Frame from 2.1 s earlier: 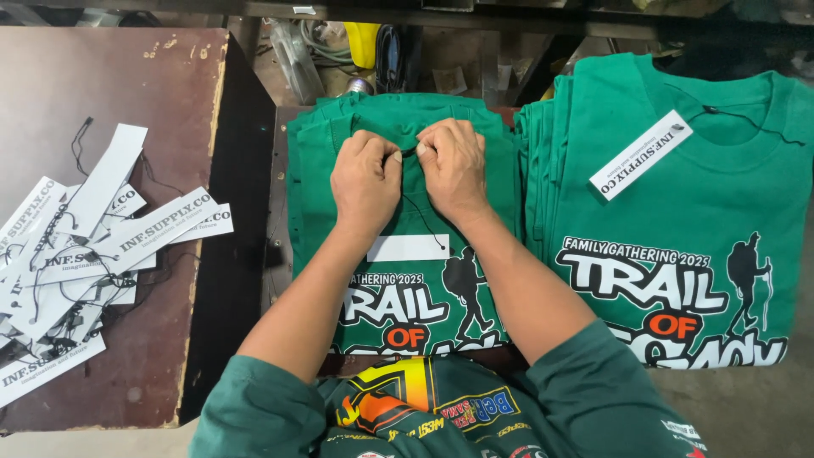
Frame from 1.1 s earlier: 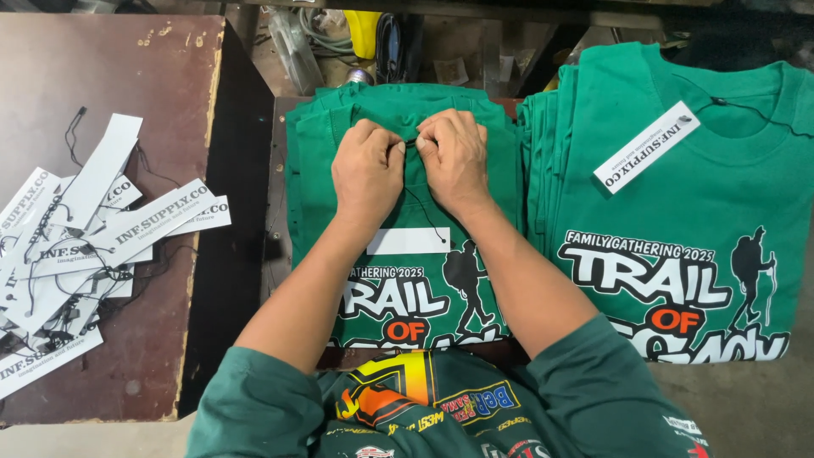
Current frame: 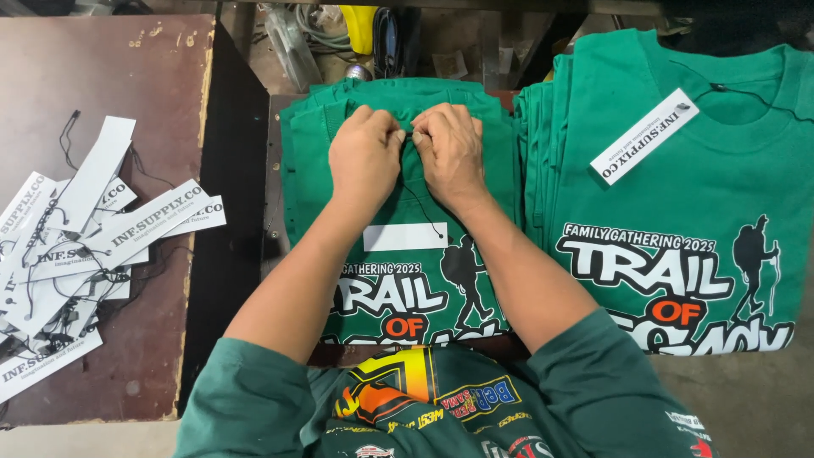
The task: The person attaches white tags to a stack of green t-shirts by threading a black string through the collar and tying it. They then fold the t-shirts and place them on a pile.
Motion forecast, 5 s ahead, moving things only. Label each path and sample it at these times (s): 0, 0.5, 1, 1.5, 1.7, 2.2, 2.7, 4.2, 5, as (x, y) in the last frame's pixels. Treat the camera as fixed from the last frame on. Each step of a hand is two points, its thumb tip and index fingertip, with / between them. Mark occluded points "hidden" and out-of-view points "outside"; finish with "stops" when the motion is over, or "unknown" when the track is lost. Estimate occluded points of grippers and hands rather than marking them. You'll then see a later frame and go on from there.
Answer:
right hand: (413, 132)/(421, 140) (420, 135)/(424, 140) (418, 133)/(423, 139) (421, 135)/(423, 139) (420, 131)/(423, 138) (418, 131)/(423, 136) (423, 133)/(427, 138) (435, 126)/(428, 131) (435, 142)/(429, 137)

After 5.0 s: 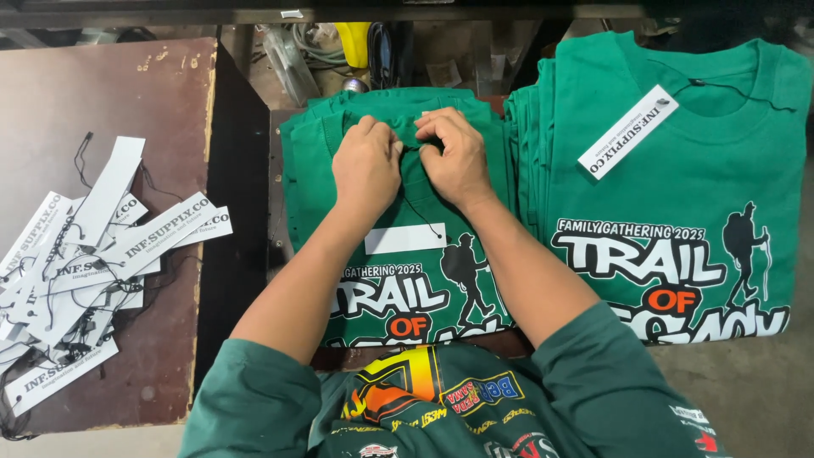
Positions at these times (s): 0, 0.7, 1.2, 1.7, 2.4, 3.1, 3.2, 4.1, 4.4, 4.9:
white tag with black string: (406, 238) (405, 239) (404, 238) (404, 238) (404, 237) (405, 238) (406, 238) (425, 198) (424, 217) (422, 189)
left hand: (396, 145)/(390, 148) (382, 133)/(384, 132) (395, 140)/(391, 140) (387, 143)/(385, 140) (396, 143)/(391, 143) (398, 147)/(391, 149) (399, 147)/(390, 150) (388, 126)/(381, 122) (417, 133)/(407, 132) (415, 123)/(406, 115)
right hand: (428, 145)/(422, 141) (401, 141)/(406, 144) (400, 141)/(406, 144) (400, 141)/(405, 143) (401, 143)/(405, 142) (402, 138)/(408, 143) (403, 139)/(410, 144) (576, 129)/(574, 146) (603, 194)/(596, 202) (580, 189)/(575, 190)

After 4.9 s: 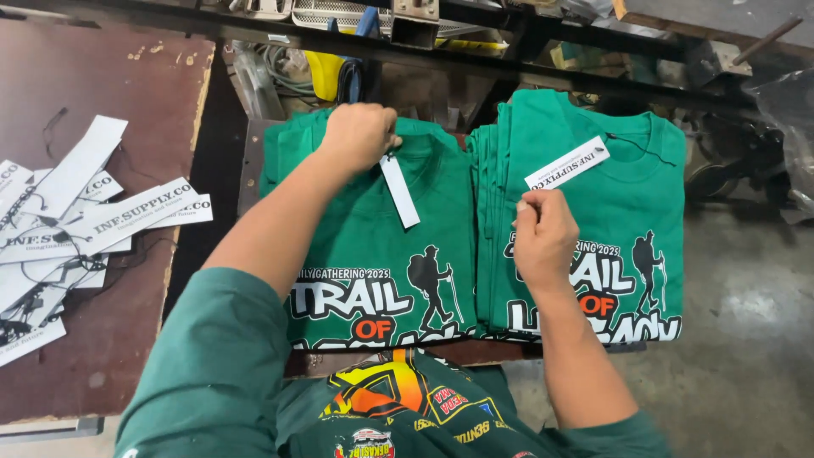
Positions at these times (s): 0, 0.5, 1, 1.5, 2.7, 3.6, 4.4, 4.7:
green printed t-shirt: (378, 237) (371, 230) (368, 237) (363, 236) (367, 235) (375, 236) (415, 209) (614, 189)
white tag with black string: (399, 191) (383, 195) (381, 204) (378, 197) stops
left hand: (390, 140)/(383, 132) (438, 262)/(426, 255) (449, 320)/(450, 305) (402, 277)/(405, 262) (436, 314)/(435, 297) (380, 329)/(395, 293) (376, 301)/(401, 271) (593, 293)/(609, 248)
right hand: (529, 201)/(525, 201) (522, 202)/(520, 206) (510, 216)/(500, 217) (490, 238)/(478, 231) (451, 222)/(467, 185) (442, 203)/(460, 160) (461, 140)/(476, 75) (703, 98)/(713, 53)

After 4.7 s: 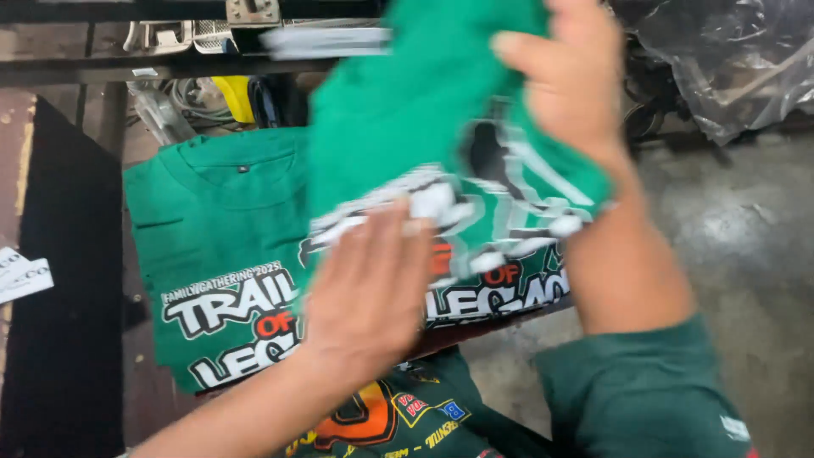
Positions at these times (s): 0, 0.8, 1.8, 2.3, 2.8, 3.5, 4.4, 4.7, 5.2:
green printed t-shirt: (439, 159) (492, 194) (478, 186) stops
white tag with black string: (10, 263) (10, 263) (10, 263) (10, 263) (10, 263) outside outside (78, 99) (189, 185)
left hand: (413, 275)/(425, 222) (445, 168)/(413, 119) (258, 305)/(215, 266) (213, 322)/(138, 275) outside outside outside outside/(29, 157) (176, 215)/(203, 218)
right hand: (499, 47)/outside (554, 160)/(568, 113) (375, 166)/(374, 119) (208, 244)/(208, 197) (145, 239)/(134, 202) (140, 243)/(134, 218) (117, 237)/(113, 212) (112, 291)/(95, 271) (303, 254)/(294, 255)

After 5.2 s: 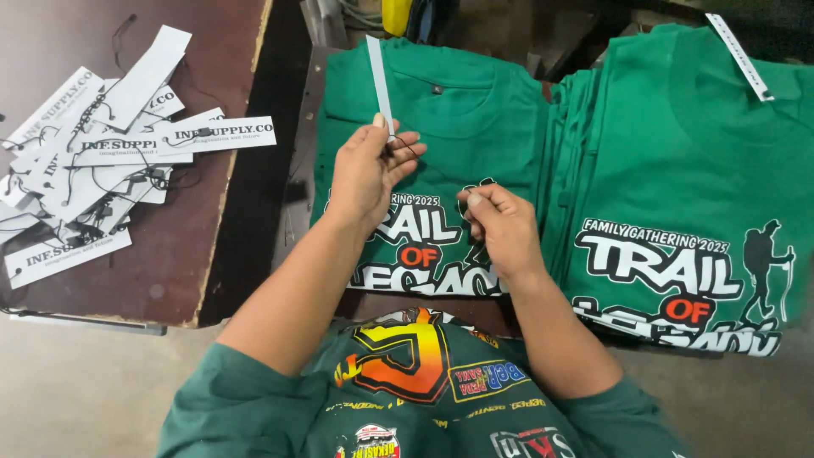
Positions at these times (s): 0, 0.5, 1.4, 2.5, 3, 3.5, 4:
white tag with black string: (380, 87) (399, 151) (403, 143) (387, 123) (380, 188) stops
left hand: (379, 116)/(394, 126) (413, 183)/(356, 126) (438, 194)/(435, 173) (384, 129)/(389, 130) (418, 71)/(417, 72) stops
right hand: (473, 197)/(462, 195) (477, 185)/(467, 177) (455, 180)/(453, 165) (394, 178)/(392, 144) (432, 93)/(435, 85) (442, 76)/(445, 77) (436, 86)/(445, 90)

